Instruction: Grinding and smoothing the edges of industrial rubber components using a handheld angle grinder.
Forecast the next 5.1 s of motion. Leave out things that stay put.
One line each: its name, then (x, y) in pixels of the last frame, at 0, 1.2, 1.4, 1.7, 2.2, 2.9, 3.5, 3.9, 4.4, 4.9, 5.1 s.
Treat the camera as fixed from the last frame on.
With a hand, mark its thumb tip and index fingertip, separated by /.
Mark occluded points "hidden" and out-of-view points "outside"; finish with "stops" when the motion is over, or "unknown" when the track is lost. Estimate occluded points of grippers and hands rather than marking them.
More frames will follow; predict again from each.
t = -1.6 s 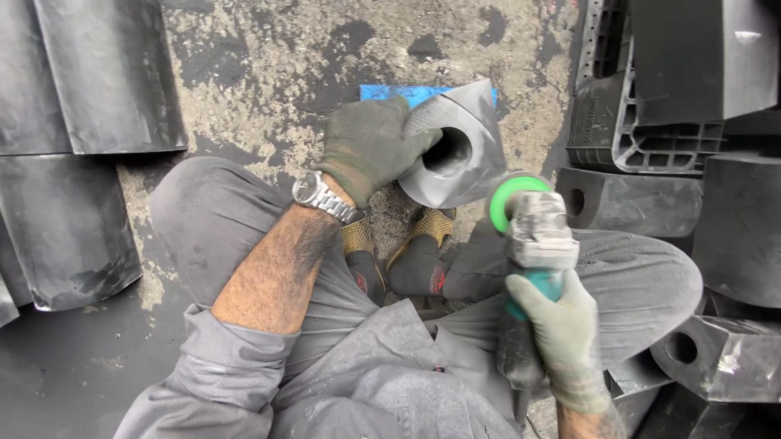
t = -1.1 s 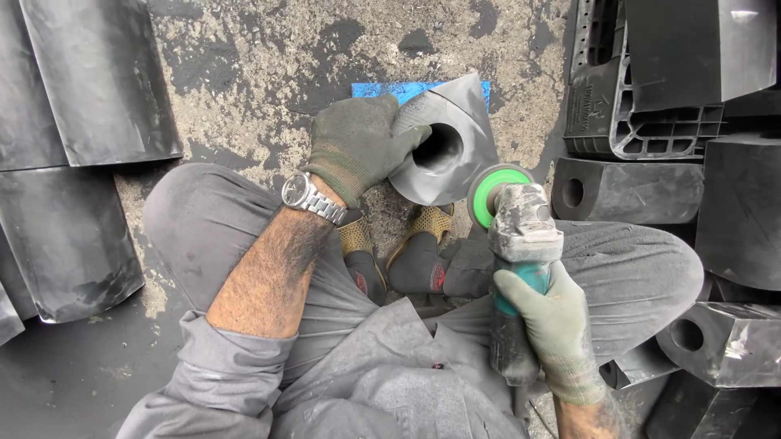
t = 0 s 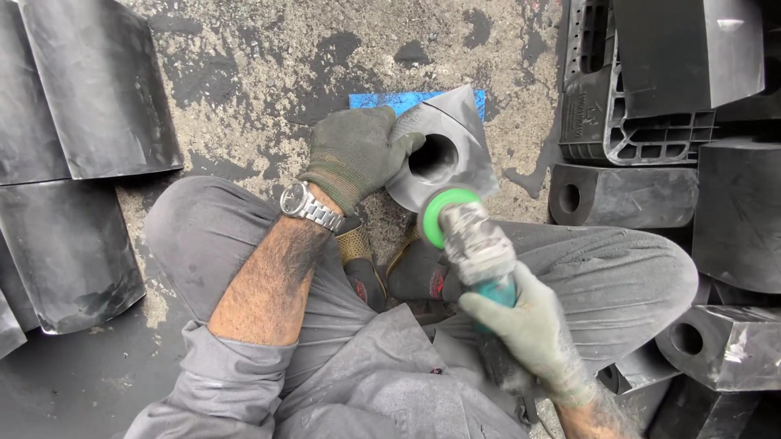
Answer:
teal angle grinder with green disc: (488, 280) (484, 279) (495, 247) (490, 282) (490, 271) (480, 294) (480, 288) (513, 273) (506, 282) (538, 277) (500, 286)
left hand: (422, 140)/(383, 134) (410, 129)/(386, 135) stops
right hand: (469, 296)/(485, 266) (465, 294)/(481, 263) (472, 266)/(487, 244) (470, 295)/(483, 259) (470, 286)/(484, 257) (456, 311)/(468, 272) (453, 303)/(466, 276) (486, 283)/(493, 266) (479, 294)/(488, 273) (518, 280)/(520, 269) (477, 296)/(485, 274)

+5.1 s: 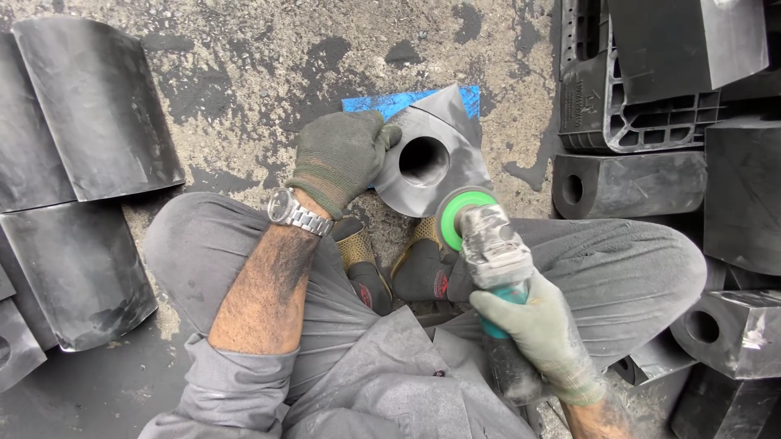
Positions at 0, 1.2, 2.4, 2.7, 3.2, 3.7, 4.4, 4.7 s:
teal angle grinder with green disc: (500, 287) (481, 281) (509, 258) (473, 289) (587, 267) (567, 280) (550, 284) (547, 281)
gray rubber block with bore: (430, 154) (428, 156) (428, 150) (431, 152) (421, 153) (440, 154) (444, 162) (440, 151)
left hand: (397, 130)/(375, 142) (396, 133)/(376, 144) (399, 128)/(380, 138) (399, 129)/(378, 138) (459, 199)/(467, 147) (469, 241)/(477, 178) (431, 201)/(432, 169) (464, 205)/(478, 156)
right hand: (477, 298)/(486, 275) (460, 290)/(470, 258) (486, 267)/(495, 251) (453, 300)/(462, 268) (578, 266)/(573, 251) (557, 279)/(551, 265) (537, 283)/(533, 272) (533, 282)/(533, 266)

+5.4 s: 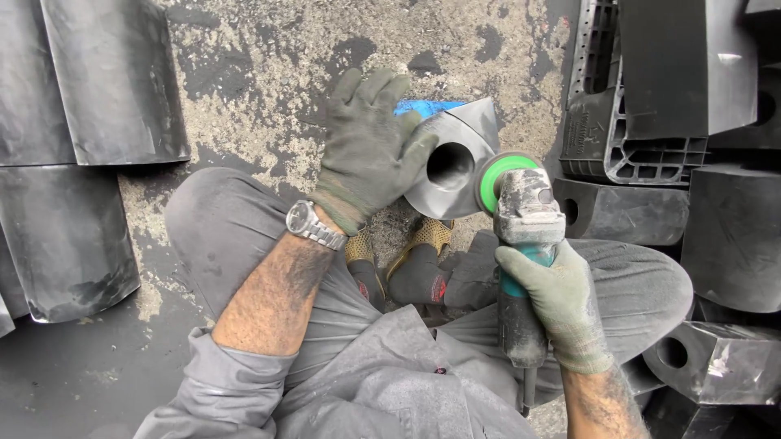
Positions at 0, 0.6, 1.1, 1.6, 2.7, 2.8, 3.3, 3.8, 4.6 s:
teal angle grinder with green disc: (525, 252) (514, 228) (520, 224) (522, 217) (538, 273) (540, 274) (526, 288) (527, 282) (481, 301)
gray rubber block with bore: (451, 160) (444, 154) (446, 157) (449, 155) (458, 164) (462, 168) (461, 168) (458, 167) (465, 170)
left hand: (434, 142)/(409, 132) (436, 141)/(409, 116) (434, 141)/(407, 121) (434, 141)/(410, 118) (448, 165)/(403, 150) (447, 159)/(407, 152) (441, 152)/(406, 160) (436, 145)/(406, 166) (433, 144)/(415, 156)
right hand: (502, 253)/(511, 237) (494, 231)/(504, 225) (499, 227)/(508, 221) (503, 221)/(511, 215) (520, 275)/(527, 259) (521, 274)/(529, 258) (503, 295)/(512, 276) (503, 290)/(508, 274) (466, 313)/(474, 286)

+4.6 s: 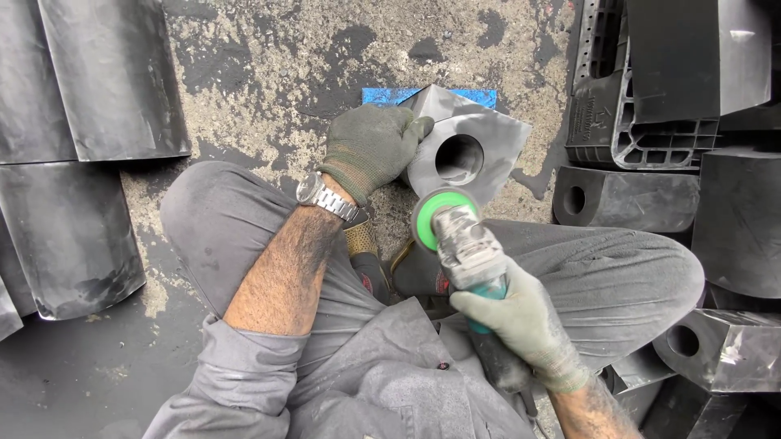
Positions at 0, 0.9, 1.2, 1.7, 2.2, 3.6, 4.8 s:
teal angle grinder with green disc: (481, 280) (516, 271) (515, 282) (521, 283) (528, 278) (527, 261) (621, 236)
left hand: (430, 122)/(413, 136) (432, 122)/(411, 144) (432, 122)/(414, 137) (429, 123)/(405, 138) (428, 123)/(405, 140) (421, 108)/(400, 116) (454, 237)/(449, 202)
right hand: (465, 292)/(475, 265) (497, 275)/(502, 258) (490, 296)/(496, 274) (494, 298)/(499, 276) (505, 287)/(509, 273) (502, 273)/(502, 250) (636, 240)/(611, 216)

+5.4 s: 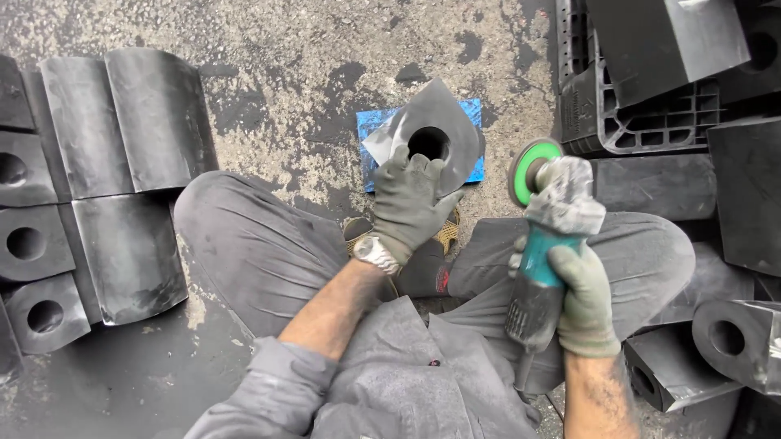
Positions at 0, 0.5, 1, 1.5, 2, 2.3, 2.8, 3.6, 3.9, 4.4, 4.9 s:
teal angle grinder with green disc: (549, 238) (481, 261) (457, 254) (439, 243) (458, 237) (492, 251) (498, 235) (465, 272) (490, 252) (476, 255) (472, 271)
left hand: (458, 193)/(431, 169) (365, 145)/(363, 125) (369, 146)/(373, 126) (369, 147)/(372, 131) stops
right hand: (564, 249)/(537, 223) (468, 274)/(471, 257) (440, 272)/(450, 247) (425, 259)/(436, 237) (445, 249)/(456, 230) (473, 261)/(482, 243) (479, 244)/(486, 230) (457, 283)/(462, 258) (473, 263)/(480, 248) (462, 265)/(469, 250) (457, 278)/(463, 262)

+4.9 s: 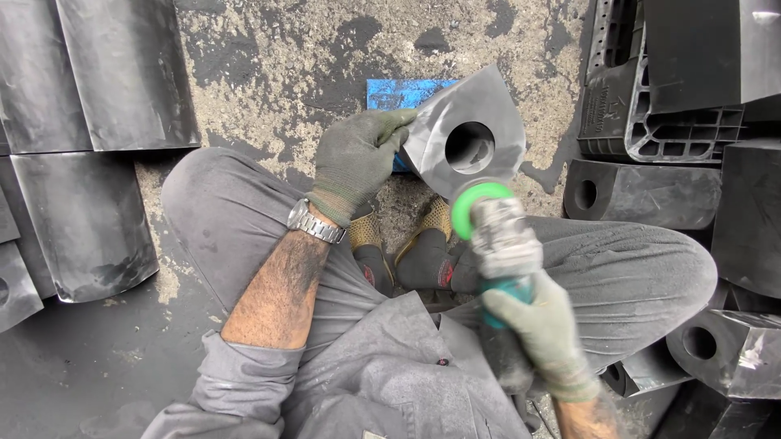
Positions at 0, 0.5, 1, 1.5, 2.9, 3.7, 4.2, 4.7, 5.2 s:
teal angle grinder with green disc: (506, 283) (512, 288) (515, 282) (592, 261) (572, 286) (518, 273) (527, 269) (532, 268) (518, 275)
left hand: (408, 133)/(413, 114) (408, 132)/(413, 113) (404, 132)/(411, 112) (439, 170)/(441, 136) (488, 106)/(442, 88) (459, 255)/(440, 264) (522, 335)/(507, 323) (520, 338)/(487, 330) (516, 346)/(493, 328)
right hand: (492, 290)/(494, 269) (498, 297)/(500, 274) (502, 296)/(502, 275) (581, 273)/(571, 247) (571, 296)/(558, 274) (508, 286)/(509, 264) (512, 281)/(519, 256) (515, 281)/(522, 255) (506, 289)/(513, 261)

